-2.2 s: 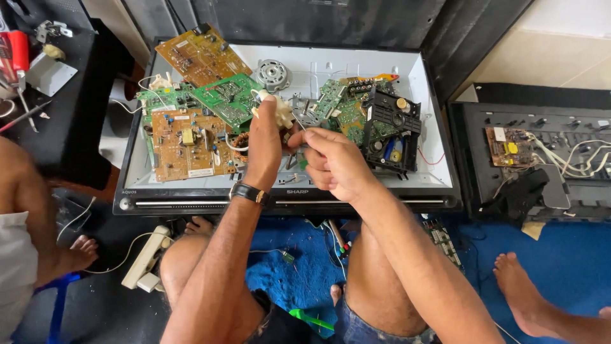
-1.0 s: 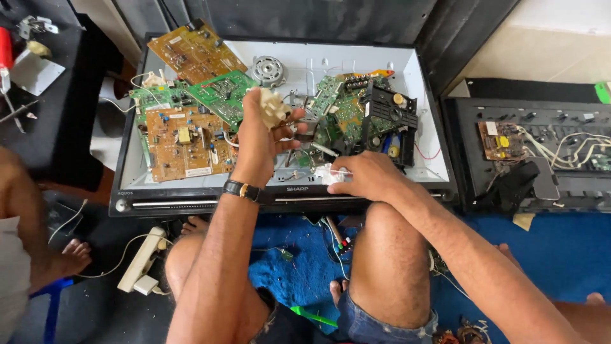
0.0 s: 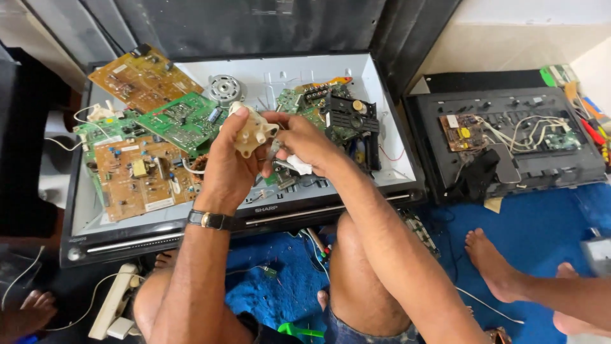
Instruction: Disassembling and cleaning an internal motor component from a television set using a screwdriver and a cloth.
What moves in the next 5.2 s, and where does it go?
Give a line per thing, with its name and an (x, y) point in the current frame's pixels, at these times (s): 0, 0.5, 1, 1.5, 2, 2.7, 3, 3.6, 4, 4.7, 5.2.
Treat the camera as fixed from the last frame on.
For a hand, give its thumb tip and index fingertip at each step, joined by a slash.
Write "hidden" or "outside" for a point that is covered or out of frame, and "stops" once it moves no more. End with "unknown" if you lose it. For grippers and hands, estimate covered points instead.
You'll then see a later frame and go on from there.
cream plastic gearbox housing: (252, 133) (246, 127) (249, 128) (232, 137) (222, 148) (230, 162) (230, 176) (232, 186) (245, 186) (280, 186) (270, 177)
red-handled screwdriver: (292, 116) (286, 120) (284, 125) (287, 128) (290, 131) (359, 136) (386, 143) (422, 153) (458, 169) (526, 199) (515, 213)
white cloth: (298, 163) (290, 154) (291, 131) (276, 153) (285, 151) (351, 160) (381, 167) (415, 177) (486, 198) (503, 229) (501, 244)
left hand: (241, 106)/(276, 112) (233, 106)/(260, 104) (239, 109)/(258, 107) (217, 118)/(242, 114) (211, 134)/(241, 127) (234, 159)/(244, 149) (229, 175)/(237, 161) (228, 182)/(239, 168) (231, 181)/(253, 164) (268, 179)/(290, 160) (264, 176)/(282, 163)
right hand: (276, 139)/(262, 122) (295, 131)/(288, 116) (302, 112)/(294, 116) (279, 139)/(271, 138) (297, 141)/(291, 141) (358, 156)/(353, 154) (387, 156)/(376, 156) (423, 170)/(407, 159) (505, 183)/(488, 179) (518, 218)/(504, 205) (502, 218)/(496, 189)

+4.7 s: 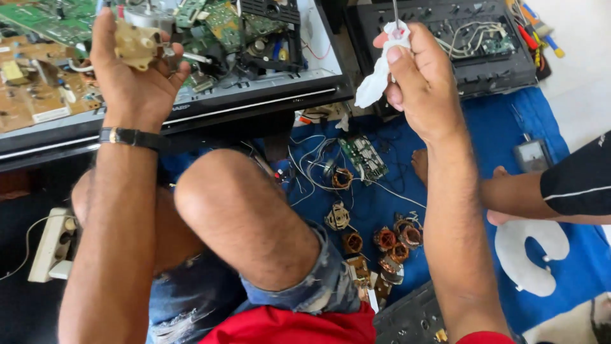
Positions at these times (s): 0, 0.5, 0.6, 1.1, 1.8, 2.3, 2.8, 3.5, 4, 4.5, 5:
cream plastic gearbox housing: (135, 44) (146, 56) (146, 61) (122, 52) (72, 35) (126, 50) (138, 51) (139, 50) (134, 52) (148, 68) (141, 71)
red-handled screwdriver: (397, 29) (387, 47) (386, 50) (376, 67) (206, 22) (194, 91) (186, 80) (179, 67) (177, 63) (176, 73) (166, 76)
white cloth: (380, 72) (378, 89) (378, 92) (383, 118) (224, 79) (218, 133) (206, 120) (190, 118) (204, 102) (187, 100) (178, 112)
left hand: (100, 20)/(147, 15) (136, 53)/(161, 40) (136, 66)/(158, 47) (175, 76)/(165, 42) (25, 13)/(93, 15) (94, 25)/(139, 33) (113, 32)/(153, 34) (140, 41)/(152, 41) (129, 35)/(155, 44) (143, 54)/(162, 62) (140, 61)/(156, 69)
right hand: (391, 53)/(379, 43) (374, 55)/(369, 22) (371, 58)/(368, 25) (374, 80)/(371, 93) (214, 39)/(216, 56) (199, 98)/(209, 127) (193, 84)/(191, 109) (181, 69)/(178, 86) (184, 62)/(174, 75) (184, 64)/(182, 82) (170, 85)/(171, 77)

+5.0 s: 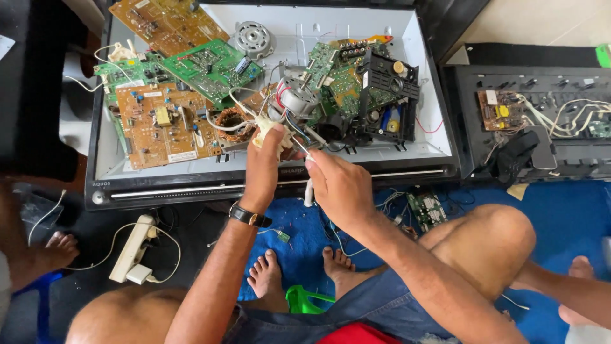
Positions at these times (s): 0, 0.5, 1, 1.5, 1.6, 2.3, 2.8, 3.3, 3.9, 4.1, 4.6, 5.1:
cream plastic gearbox housing: (273, 134) (270, 135) (269, 134) (264, 131) (262, 129) (261, 131) (259, 129) (260, 131) (262, 132) (260, 135) stops
red-handled screwdriver: (305, 152) (316, 158) (316, 159) (312, 156) (313, 151) (305, 156) (299, 149) (293, 152) (296, 149) (300, 158) (300, 163) (298, 163)
white cloth: (309, 186) (330, 189) (319, 185) (310, 177) (320, 170) (311, 184) (309, 186) (306, 193) (307, 177) (305, 172) (299, 170) (301, 174)
left hand: (278, 128)/(283, 131) (275, 130)/(279, 131) (275, 133)/(282, 134) (265, 127)/(280, 134) (264, 125)/(279, 133) (262, 125)/(276, 131) (261, 124)/(276, 132) (265, 122)/(270, 120) (259, 121)/(269, 124) (258, 124)/(269, 122) (256, 127)/(265, 122) (249, 126)/(272, 126)
right hand: (309, 162)/(307, 151) (329, 155)/(318, 172) (331, 150)/(315, 170) (325, 148)/(310, 159) (329, 145)/(309, 154) (319, 150)/(304, 167) (302, 159)/(298, 169) (297, 158)/(306, 171) (301, 155)/(309, 166) (311, 150)/(301, 162) (313, 153)/(302, 165) (308, 174)/(292, 173)

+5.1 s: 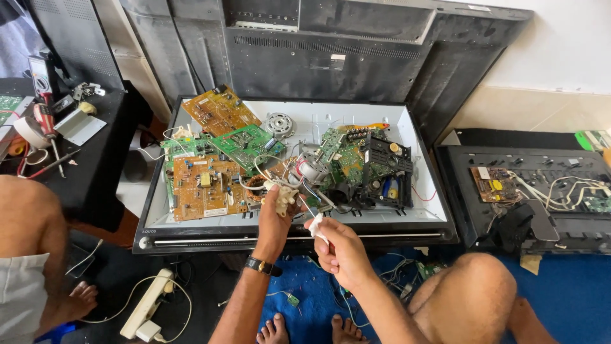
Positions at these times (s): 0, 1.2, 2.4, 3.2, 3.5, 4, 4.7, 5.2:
cream plastic gearbox housing: (284, 198) (282, 195) (285, 191) (274, 196) (270, 198) (272, 201) (273, 195) (269, 196)
red-handled screwdriver: (313, 217) (295, 229) (295, 224) (300, 221) (290, 225) (291, 224) (299, 218) (299, 217)
white cloth: (316, 226) (309, 242) (295, 257) (307, 253) (299, 253) (313, 241) (298, 250) (293, 222)
left hand: (274, 187)/(292, 188) (258, 187)/(291, 187) (265, 182)/(284, 181) (255, 182)/(283, 186) (255, 184)/(279, 184) (257, 188)/(266, 187) (261, 186)/(264, 188) (252, 188)/(262, 191)
right hand: (321, 226)/(308, 226) (303, 230)/(303, 246) (298, 228)/(304, 238) (304, 222)/(300, 238) (294, 225)/(292, 243) (301, 225)/(294, 237) (299, 222)/(307, 237) (307, 208)/(303, 215)

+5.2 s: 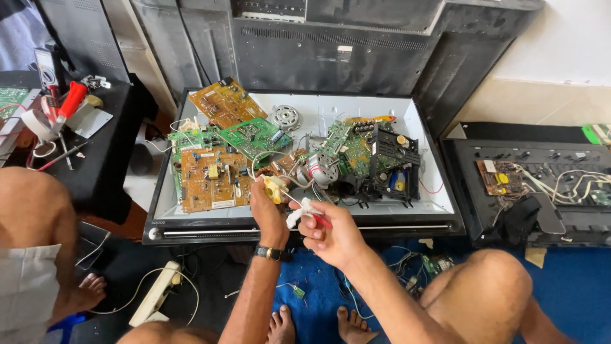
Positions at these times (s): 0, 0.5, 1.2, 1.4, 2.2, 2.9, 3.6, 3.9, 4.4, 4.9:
red-handled screwdriver: (305, 207) (308, 208) (296, 207) (297, 208) (301, 208) (301, 203) (301, 204) (295, 202) stops
white cloth: (299, 213) (305, 216) (309, 218) (304, 217) (309, 212) (306, 211) (301, 224) (294, 225) (295, 228) (298, 203)
right hand: (312, 199)/(308, 206) (321, 199)/(309, 202) (296, 210)/(292, 210) (291, 211)/(292, 199) (299, 211)/(311, 229) (305, 210)/(318, 221) (306, 201)/(295, 215) (298, 203)/(293, 218) (297, 206)/(305, 223) (306, 208)/(315, 211)

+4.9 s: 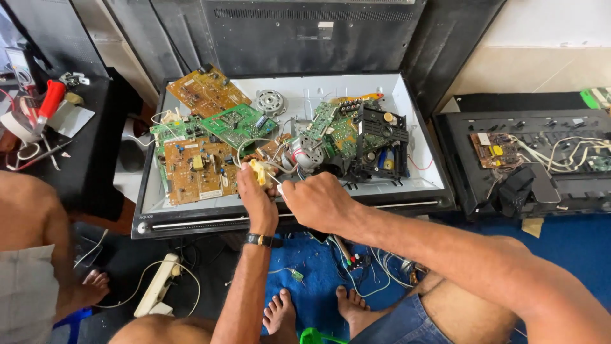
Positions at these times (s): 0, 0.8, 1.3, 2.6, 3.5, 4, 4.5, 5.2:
red-handled screwdriver: (278, 183) (278, 184) (273, 181) (274, 208) (270, 205) (268, 205) (268, 205) (273, 201)
white cloth: (281, 189) (283, 205) (275, 185) (275, 226) (273, 221) (274, 220) (276, 220) (283, 216)
left hand: (239, 162)/(254, 170) (235, 163)/(252, 169) (238, 165)/(252, 173) (229, 167)/(250, 160) (224, 169)/(257, 167) (225, 168)/(263, 167) (224, 168)/(263, 167) (239, 168)/(253, 167)
right hand: (290, 193)/(299, 196) (283, 187)/(281, 201) (287, 191)/(294, 200) (283, 212)/(272, 218) (280, 205)/(272, 214) (279, 205)/(269, 213) (279, 205)/(270, 213) (283, 204)/(273, 207)

